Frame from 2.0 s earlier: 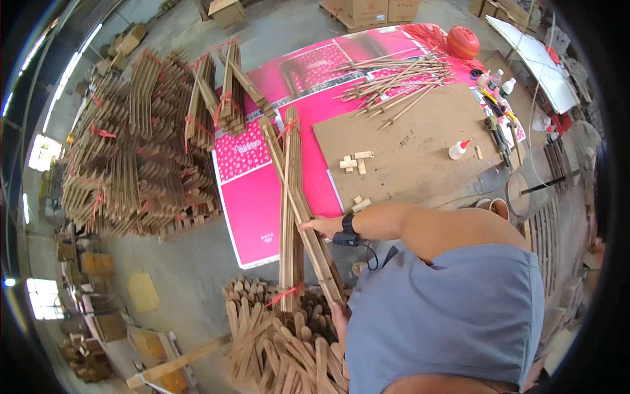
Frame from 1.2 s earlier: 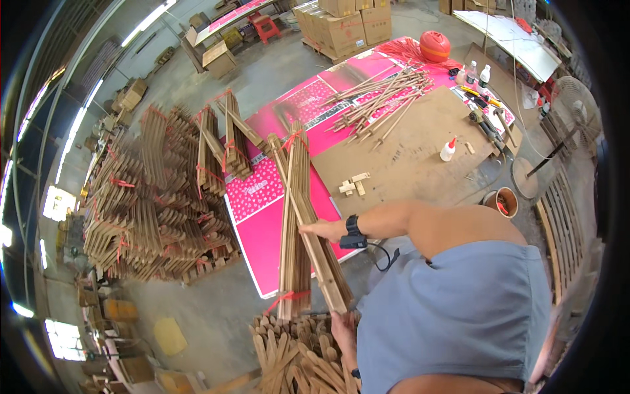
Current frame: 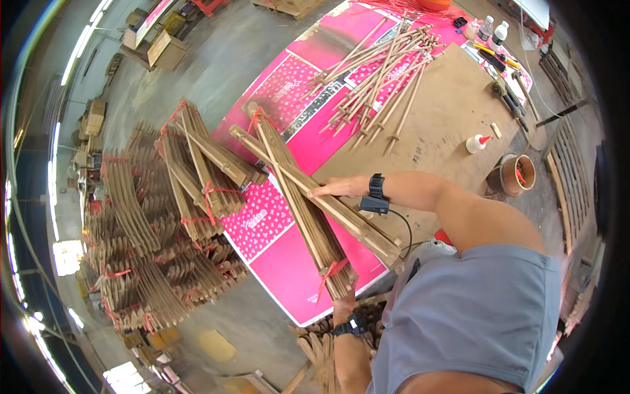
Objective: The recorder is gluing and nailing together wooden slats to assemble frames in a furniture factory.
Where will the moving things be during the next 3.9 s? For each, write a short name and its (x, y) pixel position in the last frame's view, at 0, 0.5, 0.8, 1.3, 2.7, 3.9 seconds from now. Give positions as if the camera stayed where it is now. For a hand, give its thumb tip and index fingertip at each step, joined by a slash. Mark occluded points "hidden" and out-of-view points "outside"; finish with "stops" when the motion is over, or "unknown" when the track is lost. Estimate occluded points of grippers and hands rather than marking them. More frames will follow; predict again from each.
tied bundle of crossed wooden frames: (300, 195) (302, 182) (300, 189) (288, 176) (237, 138) (235, 131)
left hand: (328, 277)/(336, 267) (337, 264)/(342, 256) (336, 259)/(342, 249) (327, 240)/(332, 231) (372, 320)/(380, 315) (383, 319)/(388, 315)
right hand: (312, 197)/(316, 197) (388, 235)/(379, 226) (377, 240)/(373, 228) (354, 211)/(358, 205) (283, 136)/(284, 142) (283, 134)/(284, 139)

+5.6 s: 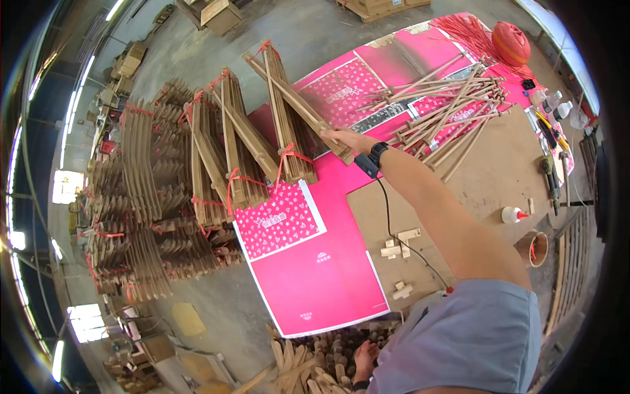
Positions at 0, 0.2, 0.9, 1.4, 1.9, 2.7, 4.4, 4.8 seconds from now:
tied bundle of crossed wooden frames: (285, 110) (291, 107) (299, 102) stops
yellowish air hose: hidden hidden hidden (542, 258) (542, 258) hidden (528, 227) (543, 252)
left hand: (365, 342)/(368, 341) (363, 337)/(365, 336) (361, 315)/(366, 316) (390, 320)/(389, 319) (407, 318)/(404, 315) (428, 310)/(419, 302) (415, 301)/(401, 295) (415, 296)/(408, 295)
right hand: (323, 133)/(327, 144) (333, 127)/(334, 141) (450, 289)/(456, 280) (517, 291)/(522, 287) (502, 288)/(508, 284) (502, 232)/(506, 218) (520, 275)/(517, 278) (541, 288)/(535, 290)

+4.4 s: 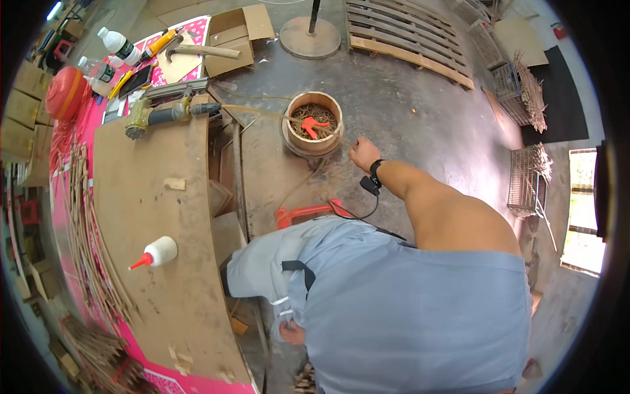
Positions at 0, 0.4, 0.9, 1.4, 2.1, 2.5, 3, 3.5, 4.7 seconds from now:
yellowish air hose: (285, 117) (341, 96) (350, 76) (375, 66) (328, 60) (278, 67) (294, 70) (276, 91) (276, 91)
left hand: (291, 319)/(283, 323) (285, 318)/(282, 322) (287, 316)/(285, 319) (285, 313)/(282, 316) (287, 315)/(285, 319) (284, 318)/(280, 322) (269, 307)/(264, 311) (271, 293)/(264, 293) (360, 389)/outside
right hand: (350, 148)/(356, 150) (395, 111)/(393, 119) (459, 87)/(464, 100) (478, 73)/(484, 82) outside (253, 72)/(240, 60) (298, 72)/(300, 82) (345, 74)/(350, 81) (247, 285)/(246, 286)

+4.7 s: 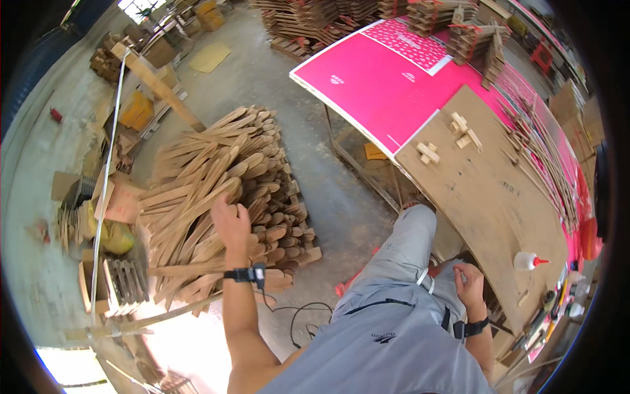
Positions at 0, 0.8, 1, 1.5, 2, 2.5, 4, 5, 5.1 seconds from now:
white glue bottle with red nozzle: (527, 261) (527, 261) (527, 261) (527, 261) (518, 269) (516, 268) (507, 270) (499, 274) (498, 273)
crossed pair of wooden slats: (212, 202) (207, 155) (282, 96) (471, 154) (477, 181) (455, 173) (484, 231) (475, 231) (476, 227)
left hand: (242, 208)/(228, 195) (223, 162)/(216, 151) (299, 125)/(295, 106) (486, 196)/(492, 195) (493, 232)/(515, 216) (426, 156)/(445, 137) (488, 247)/(508, 227) (484, 238)/(501, 222) (485, 237)/(502, 221)
right hand: (458, 271)/(458, 269) (444, 291)/(446, 288) (446, 288)/(448, 284) (498, 255)/(520, 261) (495, 265)/(508, 260) (495, 266)/(509, 263) (491, 271)/(505, 266) (486, 274)/(502, 272) (486, 275)/(501, 273)

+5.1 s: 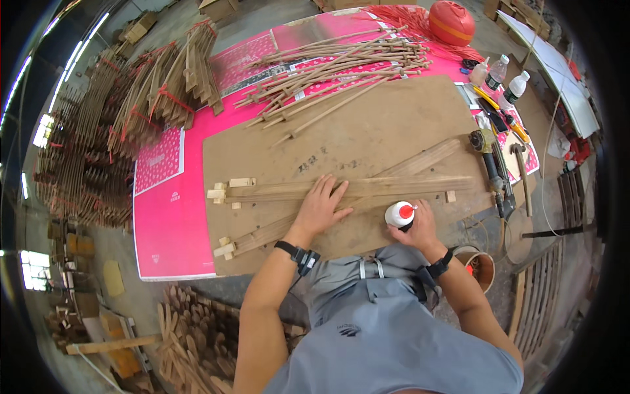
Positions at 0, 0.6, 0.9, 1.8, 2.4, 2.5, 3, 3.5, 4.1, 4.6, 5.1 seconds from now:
white glue bottle with red nozzle: (400, 214) (400, 216) (401, 216) (389, 217) (382, 222) (383, 221) (385, 219) (396, 213) (399, 211) (402, 213) (384, 211)
thin wooden rod with pegs: (329, 109) (329, 109) (329, 109) (329, 109) (358, 96) (368, 97) (373, 150) (347, 183) (339, 194) (346, 190) (360, 177)
left hand: (351, 211)/(347, 182) (342, 215)/(339, 188) (294, 243)/(290, 223) (311, 172)/(306, 159) (328, 114)/(324, 107) (330, 115)/(324, 112) (316, 172)/(310, 168) (322, 199)/(319, 193) (311, 213)/(310, 207) (308, 213)/(306, 208) (293, 212)/(289, 207)
right hand: (392, 226)/(404, 206) (391, 230)/(404, 205) (426, 211)/(435, 182) (383, 233)/(392, 205) (377, 232)/(386, 207) unknown

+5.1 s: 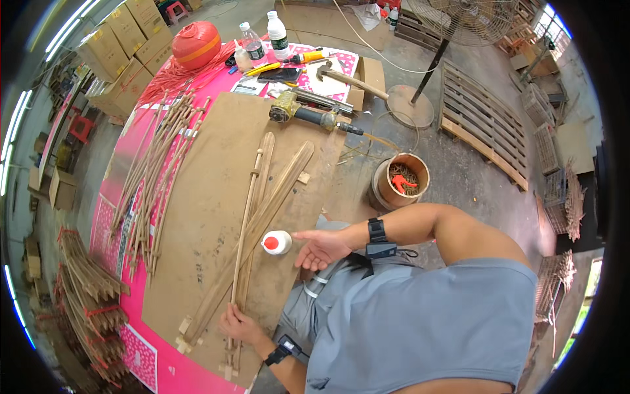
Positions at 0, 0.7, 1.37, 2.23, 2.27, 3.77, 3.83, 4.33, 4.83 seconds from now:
white glue bottle with red nozzle: (277, 242) (284, 185) (288, 153) (283, 155) (282, 155) (278, 229) (275, 237) (271, 239) (272, 278)
thin wooden rod with pegs: (242, 236) (244, 249) (243, 244) (243, 247) (243, 247) (242, 253) (241, 254) (240, 263) (238, 275)
left hand: (234, 307)/(228, 306) (238, 308)/(232, 306) (238, 307)/(232, 305) (238, 308)/(232, 306) (238, 308)/(232, 306) (241, 306)/(235, 303) (241, 306)/(235, 304) (242, 303)/(236, 300) (244, 300)/(237, 297)
right hand: (293, 236)/(300, 266) (287, 184)/(279, 183) (281, 170)/(286, 144) (276, 170)/(278, 150) (276, 170)/(278, 150) (283, 237)/(267, 221) (280, 245)/(262, 231) (277, 244)/(257, 236) (281, 286)/(259, 278)

